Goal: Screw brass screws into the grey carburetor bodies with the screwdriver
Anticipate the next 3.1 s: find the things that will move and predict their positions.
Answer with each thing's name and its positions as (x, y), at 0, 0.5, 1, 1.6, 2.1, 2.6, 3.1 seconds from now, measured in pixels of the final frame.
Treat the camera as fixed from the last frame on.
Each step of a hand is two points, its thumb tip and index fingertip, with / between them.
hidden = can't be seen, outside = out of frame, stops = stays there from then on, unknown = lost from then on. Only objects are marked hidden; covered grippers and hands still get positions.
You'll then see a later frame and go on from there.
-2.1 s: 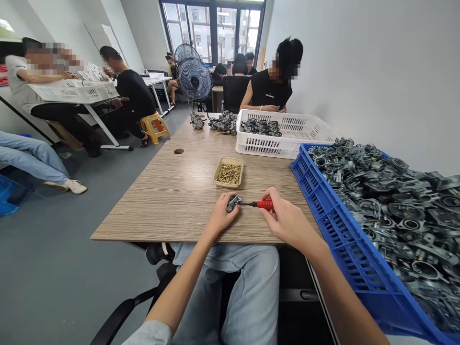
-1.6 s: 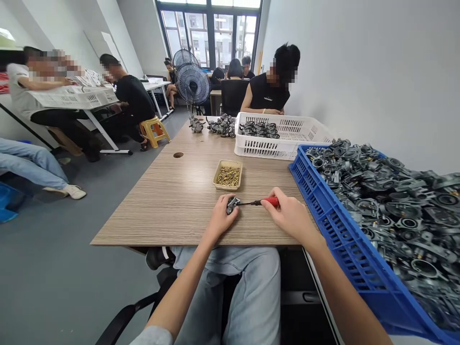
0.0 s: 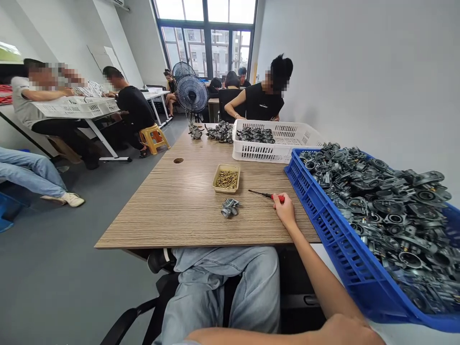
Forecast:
red-handled screwdriver: (270, 196) (269, 197) (265, 205) (261, 209) (258, 209) (258, 208) (267, 198)
right hand: (274, 194)/(277, 200) (271, 198)/(272, 199) (268, 202)/(269, 212) (264, 206)/(266, 216) (261, 208)/(265, 217) (259, 204)/(264, 216) (270, 198)/(273, 206)

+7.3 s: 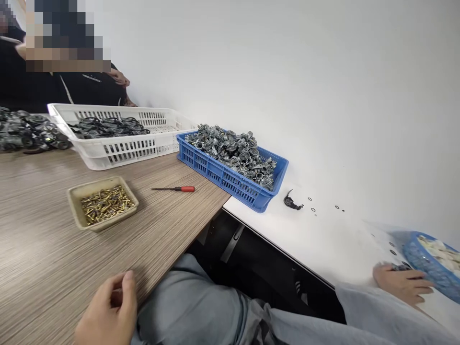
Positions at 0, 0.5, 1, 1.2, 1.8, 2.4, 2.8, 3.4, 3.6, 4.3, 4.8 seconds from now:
grey carburetor body: hidden hidden hidden hidden hidden hidden (254, 163) (251, 146) (225, 157) (137, 244) (138, 240)
left hand: (132, 276)/(128, 283) (131, 278)/(129, 282) (134, 279)/(132, 282) (135, 278)/(131, 282) (135, 276)/(130, 281) (141, 272)/(134, 280) (139, 273)/(134, 280) (137, 276)/(134, 282) (137, 276)/(137, 282) (135, 279)/(137, 280) (130, 273)/(128, 272)

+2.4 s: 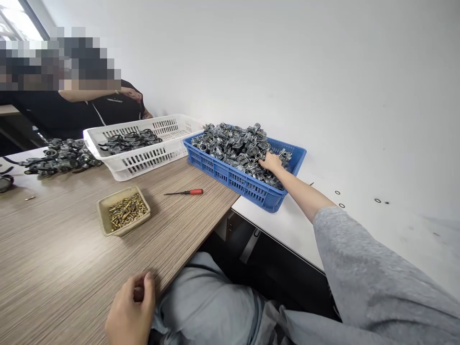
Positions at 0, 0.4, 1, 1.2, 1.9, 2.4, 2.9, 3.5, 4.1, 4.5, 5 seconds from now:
grey carburetor body: hidden (264, 158) (255, 141) (220, 160) (149, 249) (151, 244) stops
left hand: (152, 274)/(149, 279) (151, 275)/(149, 280) (149, 277)/(150, 281) (148, 278)/(151, 282) (147, 280)/(150, 281) (139, 276)/(141, 274) (116, 228)/(123, 225) unknown
right hand: (259, 161)/(266, 156) (260, 161)/(265, 157) (250, 144)/(256, 134) (212, 165)/(213, 148) (145, 258)/(132, 235) (200, 196)/(200, 189) (207, 190)/(206, 188) stops

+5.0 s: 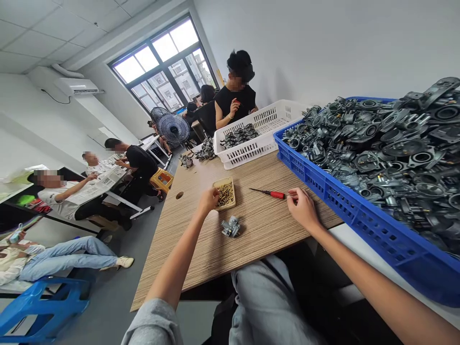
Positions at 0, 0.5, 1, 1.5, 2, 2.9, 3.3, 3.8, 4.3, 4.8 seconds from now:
small brass screw: hidden hidden hidden hidden hidden (207, 219) (206, 217) (221, 224) hidden hidden
left hand: (217, 196)/(219, 196) (218, 197)/(218, 198) (215, 194)/(216, 196) (212, 205)/(211, 207) (212, 228)/(212, 229) (208, 218)/(210, 217) (206, 215)/(206, 215) (224, 223)/(223, 222) (233, 228)/(235, 226) (234, 230)/(236, 227)

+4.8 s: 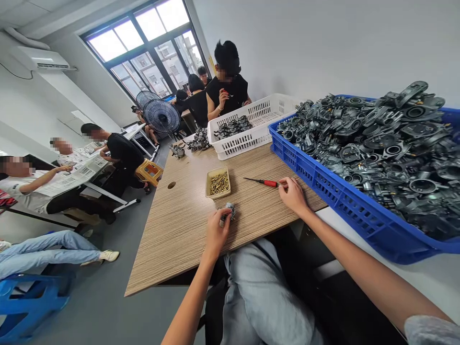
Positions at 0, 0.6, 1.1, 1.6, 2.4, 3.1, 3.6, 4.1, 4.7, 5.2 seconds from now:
red-handled screwdriver: (262, 181) (262, 181) (262, 181) (261, 182) (241, 200) (238, 205) (237, 206) stops
left hand: (230, 215)/(232, 212) (229, 215)/(231, 212) (227, 213)/(223, 205) stops
right hand: (281, 187)/(280, 184) (281, 186)/(280, 184) (280, 186)/(278, 184) (266, 187)/(267, 186) (251, 198)/(241, 201) (250, 202)/(240, 205) (251, 205)/(239, 208) (246, 210)/(235, 208) (237, 214)/(237, 209) (241, 214)/(239, 210)

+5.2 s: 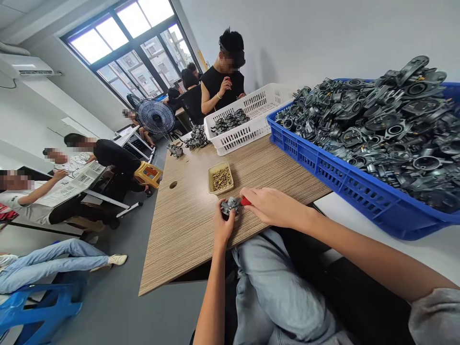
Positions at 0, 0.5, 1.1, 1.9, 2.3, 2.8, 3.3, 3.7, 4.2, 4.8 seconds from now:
right hand: (247, 205)/(245, 202) (251, 206)/(244, 203) (244, 207)/(246, 199) (243, 209)/(247, 203) (246, 210)/(246, 205) (244, 206)/(248, 199) (242, 204)/(254, 198) (246, 210)/(247, 202) (243, 207)/(249, 200) (248, 210)/(247, 203)

